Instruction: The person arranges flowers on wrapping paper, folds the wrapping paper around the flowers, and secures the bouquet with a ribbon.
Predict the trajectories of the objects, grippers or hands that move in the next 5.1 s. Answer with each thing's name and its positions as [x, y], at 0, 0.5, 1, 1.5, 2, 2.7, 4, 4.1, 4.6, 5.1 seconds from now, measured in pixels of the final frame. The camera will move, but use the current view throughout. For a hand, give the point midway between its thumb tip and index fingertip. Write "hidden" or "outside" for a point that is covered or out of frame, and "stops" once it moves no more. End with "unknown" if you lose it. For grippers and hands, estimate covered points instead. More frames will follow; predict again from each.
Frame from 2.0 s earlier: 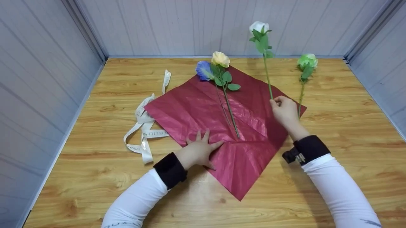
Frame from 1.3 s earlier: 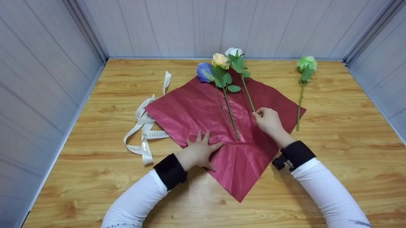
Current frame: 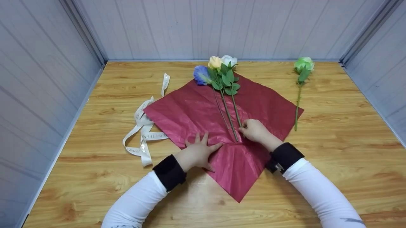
green rose: [300, 86] [300, 86] [300, 86] [300, 86] [300, 86] [302, 86] [286, 81] [280, 79] [258, 61] [244, 76]
right hand: [239, 130] [239, 131] [238, 132] [238, 132] [251, 121] [288, 114] [280, 118] [275, 117] [256, 112] [246, 120]

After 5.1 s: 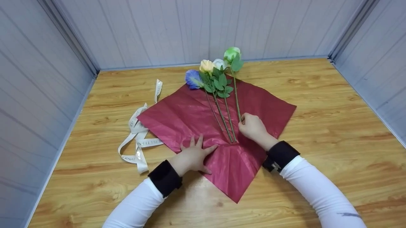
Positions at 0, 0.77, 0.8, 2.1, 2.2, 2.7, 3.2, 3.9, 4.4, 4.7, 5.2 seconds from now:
green rose: [235, 77] [231, 87] stops
dark red wrapping paper: [219, 128] [219, 128] [219, 128] [219, 128] [219, 128] [219, 128] [220, 128] [219, 118] stops
right hand: [239, 121] [233, 129] [233, 129] [238, 130] [242, 131] [246, 149] [249, 156] [252, 135] [254, 128] [245, 128] [222, 145]

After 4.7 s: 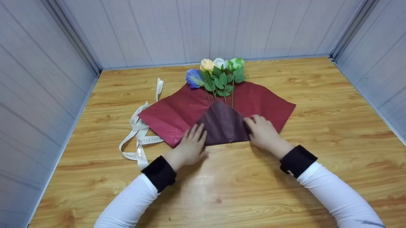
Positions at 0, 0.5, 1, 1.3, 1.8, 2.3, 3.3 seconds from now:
left hand: [205, 140] [215, 153] [211, 153] [207, 152] [201, 150] [184, 131] unknown
right hand: [244, 126] [221, 143] [237, 143] [251, 138] [245, 124] [221, 138] unknown

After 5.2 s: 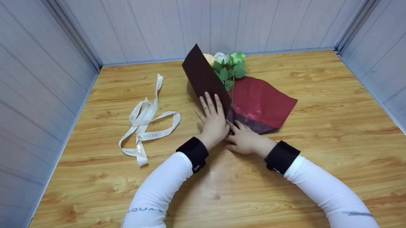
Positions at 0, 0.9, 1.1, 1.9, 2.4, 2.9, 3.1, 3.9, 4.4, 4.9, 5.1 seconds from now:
dark red wrapping paper: [233, 103] [236, 102] [236, 102] [234, 109] [234, 114] stops
left hand: [222, 108] [221, 120] [220, 121] [218, 138] [221, 128] [211, 119] [209, 118] [193, 102] [189, 99] [195, 107] [207, 120]
right hand: [221, 141] [221, 128] [218, 129] [218, 142] stops

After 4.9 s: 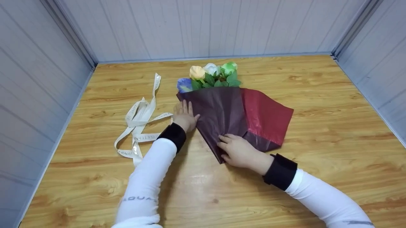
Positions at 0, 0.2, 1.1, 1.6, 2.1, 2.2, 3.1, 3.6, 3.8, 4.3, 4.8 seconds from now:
dark red wrapping paper: [231, 118] [232, 119] [234, 120] [234, 120] [234, 120] [235, 120] [237, 119] [236, 118] [236, 118] [227, 115] [217, 116]
left hand: [194, 108] [205, 122] [225, 146] [228, 149] unknown
right hand: [218, 148] [218, 147] [214, 120] [229, 111] [260, 108] [266, 107] [280, 108] [273, 107] [274, 107] [256, 97] [226, 103]

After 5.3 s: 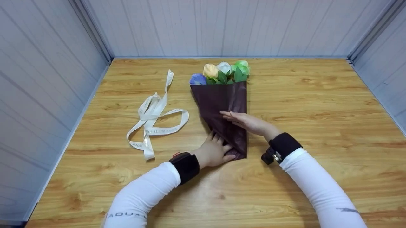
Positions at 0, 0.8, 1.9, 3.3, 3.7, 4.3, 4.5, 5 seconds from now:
right hand: [223, 112] [221, 120] [234, 133] [231, 118] [231, 110] [233, 100] [234, 97] [235, 96]

